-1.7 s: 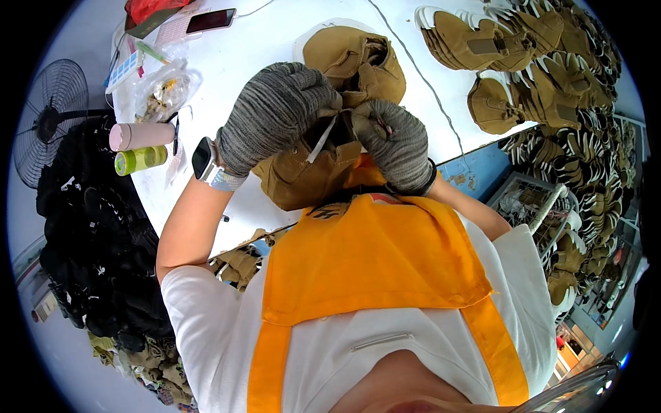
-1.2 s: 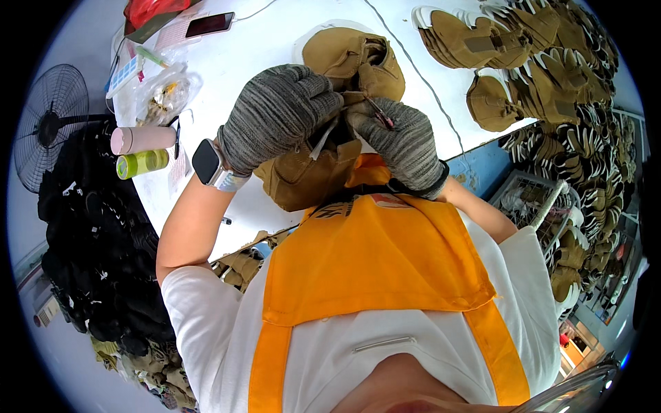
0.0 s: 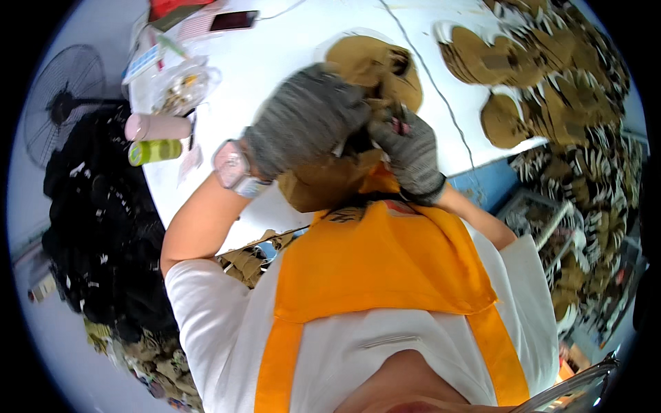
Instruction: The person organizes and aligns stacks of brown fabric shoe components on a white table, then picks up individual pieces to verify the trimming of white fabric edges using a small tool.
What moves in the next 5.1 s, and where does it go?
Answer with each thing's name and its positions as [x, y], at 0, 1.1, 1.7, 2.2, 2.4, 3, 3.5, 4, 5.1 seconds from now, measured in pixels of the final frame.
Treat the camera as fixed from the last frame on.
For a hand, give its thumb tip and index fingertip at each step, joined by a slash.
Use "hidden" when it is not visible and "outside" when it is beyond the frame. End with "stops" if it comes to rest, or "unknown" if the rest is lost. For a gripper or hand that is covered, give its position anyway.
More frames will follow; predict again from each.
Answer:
stack of brown shoe uppers: [322, 176] [320, 184] [328, 176] [331, 168] [335, 160] [339, 151] [320, 157] [301, 103] [317, 87]
stack of brown shoe uppers: [374, 68] [374, 68] [374, 68] [374, 68] [374, 68] [374, 68] [374, 68] [383, 61] [397, 65]
white tie strip: hidden hidden hidden hidden [359, 109] [358, 131] [358, 131] [358, 131] [405, 39]
red thread snips: [399, 124] [406, 122] [401, 123] [402, 121] [403, 123] [455, 74] [455, 81] [455, 86] [455, 86]
left hand: [345, 127]/[361, 112] [374, 138]/[388, 115] [354, 122]/[358, 109] [360, 120]/[354, 96] [348, 99]/[349, 97] [346, 185]/[304, 112] [346, 211]/[273, 193] [313, 141]/[247, 111] [327, 98]/[268, 60]
right hand: [376, 135]/[371, 130] [382, 128]/[386, 120] [376, 135]/[375, 127] [373, 130]/[369, 124] [373, 132]/[369, 127] [442, 78]/[446, 74] [436, 82]/[441, 68] [409, 53]/[410, 38] [361, 29]/[363, 22]

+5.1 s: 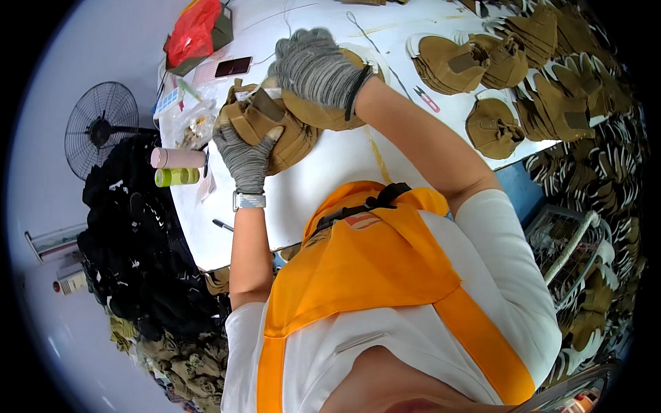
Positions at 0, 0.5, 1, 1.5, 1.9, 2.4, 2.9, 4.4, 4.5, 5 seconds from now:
stack of brown shoe uppers: [271, 126] [270, 128] [267, 130] [268, 122] [266, 130] [268, 133] [267, 126] [280, 134] [280, 136] [287, 147]
stack of brown shoe uppers: [330, 101] [330, 101] [330, 101] [330, 101] [330, 101] [330, 101] [330, 101] [315, 84] [313, 86] [363, 131]
white tie strip: [258, 88] [259, 79] [248, 95] [254, 81] [247, 105] [217, 107] [172, 114] [388, 48] [384, 52] [351, 210]
left hand: [281, 134]/[230, 112] [286, 136]/[232, 113] [284, 150]/[232, 113] [283, 145]/[239, 105] [291, 146]/[238, 111] [289, 144]/[231, 116] [291, 145]/[233, 113] [289, 169]/[266, 161] [292, 173]/[268, 166] [296, 195]/[282, 185]
right hand: [274, 77]/[283, 68] [257, 42]/[267, 49] [261, 50]/[251, 39] [264, 43]/[268, 40] [271, 95]/[267, 70] [244, 108]/[237, 103] [197, 15]/outside [293, 43]/[304, 34] [300, 56]/[314, 49] [384, 220]/[379, 216]

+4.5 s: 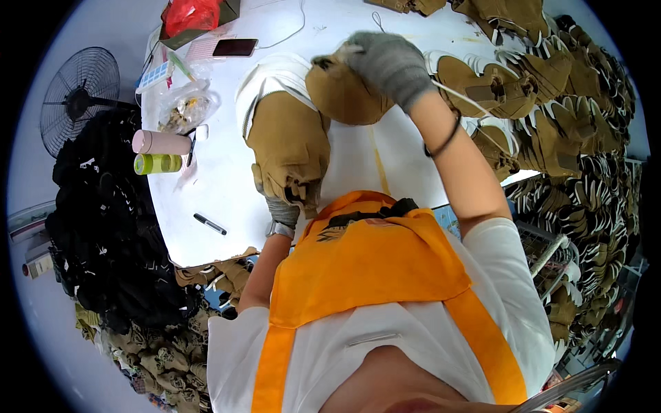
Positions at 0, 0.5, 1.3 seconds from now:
stack of brown shoe uppers: [285, 132] [288, 144] [295, 149]
stack of brown shoe uppers: [346, 91] [376, 144] [401, 154]
white tie strip: [462, 97] [361, 224] [482, 209]
left hand: [293, 174]/[268, 163] [291, 195]/[279, 184] [309, 187]/[264, 174]
right hand: [342, 56]/[354, 51] [389, 237]/[384, 231] [421, 179]/[414, 184]

